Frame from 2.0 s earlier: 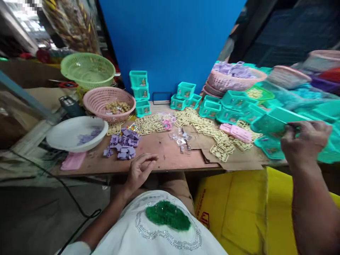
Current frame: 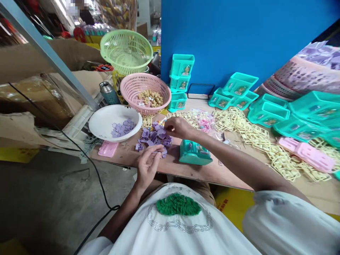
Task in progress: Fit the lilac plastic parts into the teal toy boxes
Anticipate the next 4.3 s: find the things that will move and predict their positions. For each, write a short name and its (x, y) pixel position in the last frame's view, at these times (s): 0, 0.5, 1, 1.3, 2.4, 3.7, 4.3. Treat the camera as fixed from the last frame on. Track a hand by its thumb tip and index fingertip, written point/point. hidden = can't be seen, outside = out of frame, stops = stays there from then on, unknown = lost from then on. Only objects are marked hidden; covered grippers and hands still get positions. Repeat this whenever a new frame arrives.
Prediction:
lilac plastic part: hidden (184, 147) (205, 134) (194, 143) (194, 141) hidden (193, 146)
left hand: (160, 152)/(162, 146) (187, 144)/(183, 140) (195, 142)/(200, 132) (195, 160)/(186, 134) (192, 160)/(187, 150) (194, 161)/(183, 149) (195, 161)/(186, 142)
right hand: (166, 132)/(164, 133) (197, 150)/(191, 138) (207, 140)/(206, 127) (199, 146)/(192, 140) (196, 152)/(186, 145) (196, 149)/(186, 150) (199, 151)/(188, 141)

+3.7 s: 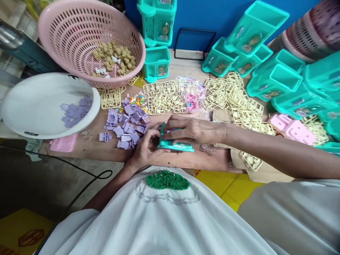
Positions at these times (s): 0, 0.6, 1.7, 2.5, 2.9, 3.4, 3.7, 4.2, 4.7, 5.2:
teal toy box: (175, 139) (173, 138) (175, 141) (184, 148) (187, 149) (177, 148) (173, 148) (170, 148) stops
lilac plastic part: hidden (168, 137) (171, 142) (183, 158) (188, 159) (192, 160) (187, 161) (169, 158) stops
left hand: (170, 152)/(159, 136) (171, 150)/(162, 128) unknown
right hand: (171, 142)/(159, 141) (175, 142)/(162, 130) (170, 154)/(173, 139) (185, 166)/(183, 153) (191, 166)/(191, 155) (188, 164)/(186, 154) (184, 164)/(184, 155) (170, 165)/(172, 155) stops

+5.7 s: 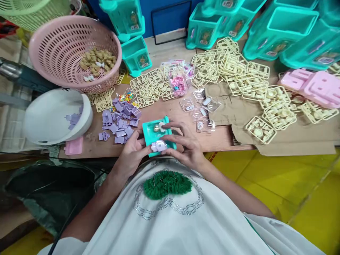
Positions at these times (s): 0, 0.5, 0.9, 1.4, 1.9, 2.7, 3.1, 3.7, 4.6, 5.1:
teal toy box: (159, 136) (161, 133) (158, 132) (163, 133) (157, 132) (156, 131) (157, 133) (152, 132) stops
lilac plastic part: (159, 146) (162, 140) (157, 142) (161, 141) (178, 126) (170, 136) (168, 136) (144, 140) stops
left hand: (162, 146)/(151, 130) (157, 144)/(142, 134) (152, 143)/(148, 138) (161, 148)/(156, 128) (149, 141)/(151, 129) (155, 139)/(154, 139) (151, 138)/(155, 138) (154, 147)/(152, 132) (154, 148)/(153, 136) (149, 144)/(153, 134)
right hand: (161, 154)/(159, 143) (164, 146)/(165, 137) (162, 148)/(160, 145) (158, 148)/(155, 137) (177, 130)/(177, 122) (167, 143)/(165, 128) (166, 143)/(164, 128) (152, 145)/(137, 136) (153, 144)/(139, 137) (155, 145)/(138, 138)

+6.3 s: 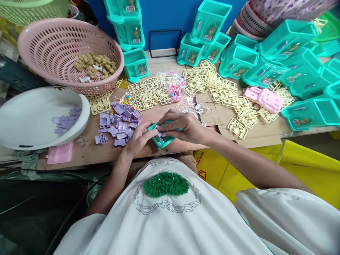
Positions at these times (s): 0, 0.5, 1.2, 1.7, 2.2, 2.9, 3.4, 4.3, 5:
teal toy box: (163, 135) (163, 133) (163, 133) (164, 133) (166, 134) (175, 131) (178, 130) (180, 126) (180, 127)
lilac plastic part: (160, 132) (156, 131) (157, 130) (157, 130) (161, 130) (169, 136) (173, 137) (176, 135) (175, 136)
left hand: (160, 132)/(162, 130) (153, 131)/(162, 123) (160, 140)/(164, 125) (158, 136)/(161, 126) (163, 133)/(162, 129) (163, 135)/(165, 137) (170, 139)/(169, 134) (173, 137)/(170, 134) (171, 136)/(169, 134)
right hand: (162, 137)/(155, 135) (163, 134)/(153, 131) (162, 147)/(155, 137) (161, 137)/(151, 129) (163, 136)/(157, 128) (170, 140)/(169, 132) (175, 142)/(177, 134) (180, 142)/(180, 132) (181, 141)/(180, 134)

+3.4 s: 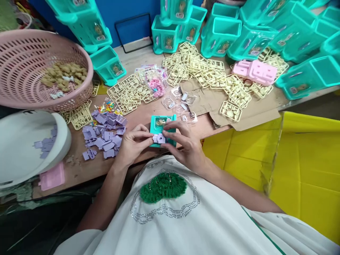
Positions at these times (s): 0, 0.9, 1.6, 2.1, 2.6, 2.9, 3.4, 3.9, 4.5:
right hand: (162, 144)/(160, 136) (167, 142)/(163, 133) (168, 142)/(164, 135) (166, 141)/(164, 134) (167, 142)/(162, 134) (166, 144)/(162, 135) (167, 143)/(163, 136) (169, 145)/(164, 137) (169, 145)/(164, 139)

